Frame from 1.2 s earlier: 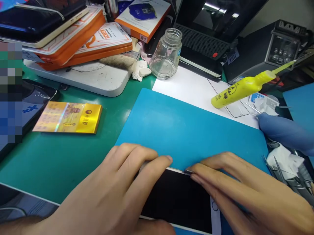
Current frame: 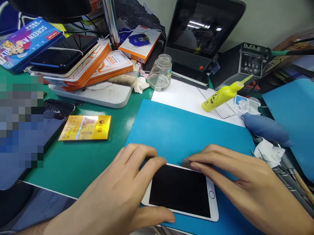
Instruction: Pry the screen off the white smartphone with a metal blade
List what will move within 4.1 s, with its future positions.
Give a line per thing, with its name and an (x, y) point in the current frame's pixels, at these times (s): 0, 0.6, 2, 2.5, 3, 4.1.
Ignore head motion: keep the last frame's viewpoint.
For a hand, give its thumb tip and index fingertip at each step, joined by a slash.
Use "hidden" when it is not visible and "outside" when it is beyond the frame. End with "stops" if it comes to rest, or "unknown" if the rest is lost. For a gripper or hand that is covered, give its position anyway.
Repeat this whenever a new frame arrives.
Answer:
white smartphone: (180, 192) (179, 190) (178, 190) (187, 203) (181, 197) (171, 197)
thin metal blade: (186, 163) (187, 164) (190, 164) (190, 164) (190, 164) (165, 168)
left hand: (170, 215)/(166, 163) (165, 208)/(165, 164) (165, 207)/(168, 163) (159, 196)/(172, 182) (168, 217)/(167, 169) (169, 218)/(152, 167)
right hand: (196, 160)/(187, 164) (197, 160)/(189, 165) (202, 187)/(202, 157) unknown

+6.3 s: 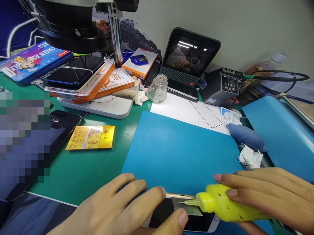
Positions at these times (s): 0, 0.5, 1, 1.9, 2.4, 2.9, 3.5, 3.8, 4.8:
white smartphone: (181, 214) (181, 213) (177, 205) (176, 203) (176, 201) (176, 202) (178, 206) (192, 218) (272, 209)
thin metal blade: (188, 208) (186, 202) (179, 192) (170, 177) (167, 174) stops
yellow squeeze bottle: hidden hidden (209, 113) (203, 109) stops
left hand: (148, 203)/(172, 211) (152, 204)/(173, 207) (161, 214)/(172, 175) (155, 225)/(170, 172) (153, 218)/(169, 167) (154, 217)/(168, 166) (148, 205)/(167, 175) (151, 208)/(181, 192) (249, 230)/(233, 165)

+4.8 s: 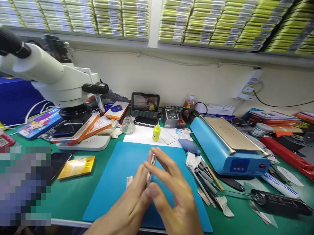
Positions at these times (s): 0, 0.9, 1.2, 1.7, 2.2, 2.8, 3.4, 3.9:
white smartphone: (151, 170) (154, 188) (156, 188) (151, 178) (145, 174) (145, 168) (147, 166) (147, 172)
left hand: (151, 188)/(153, 159) (159, 202)/(159, 166) (158, 200)/(161, 168) (158, 194)/(160, 170) (156, 189)/(152, 180) (156, 188)/(151, 174) (157, 185)/(152, 171) (157, 186)/(153, 170)
right hand: (151, 183)/(144, 164) (165, 195)/(151, 172) (165, 194)/(151, 168) (159, 180)/(147, 160) (149, 182)/(140, 157) (138, 174)/(140, 152) (139, 160)/(142, 150) (142, 164)/(144, 152)

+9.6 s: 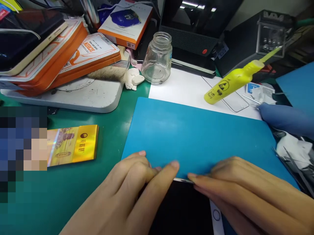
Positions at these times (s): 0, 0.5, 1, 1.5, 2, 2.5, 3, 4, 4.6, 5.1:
white smartphone: (181, 208) (179, 216) (178, 217) (177, 220) (179, 219) (178, 216) (179, 216) (178, 215) (177, 216) (178, 220)
thin metal blade: (185, 180) (193, 186) (190, 182) (194, 191) (190, 184) (187, 184) (189, 185) (188, 181) (185, 179) (187, 181)
left hand: (180, 226)/(183, 169) (167, 229)/(199, 175) (170, 230)/(197, 177) outside/(197, 185) outside/(196, 178) outside/(190, 173) outside/(189, 174) (170, 231)/(189, 173) outside/(181, 169) outside/(185, 164)
right hand: (175, 189)/(164, 164) (203, 178)/(193, 184) (197, 174)/(189, 181) (210, 193)/(194, 189) (196, 175)/(186, 180) (194, 178)/(188, 183) (196, 180)/(191, 180) (195, 178)/(191, 182) (188, 177)/(189, 173) (198, 183)/(186, 178)

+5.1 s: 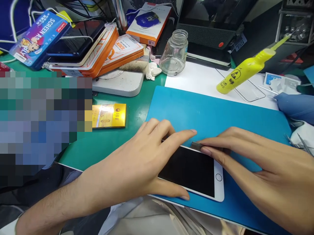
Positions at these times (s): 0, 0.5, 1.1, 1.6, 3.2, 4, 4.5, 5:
thin metal blade: (197, 146) (186, 145) (184, 142) (182, 143) hidden hidden hidden hidden
left hand: (189, 194)/(195, 133) (194, 200)/(194, 126) (191, 197)/(183, 140) (189, 196)/(181, 141) unknown
right hand: (206, 146)/(196, 145) (198, 151)/(187, 143) (190, 141)/(183, 150) (189, 140)/(187, 144) unknown

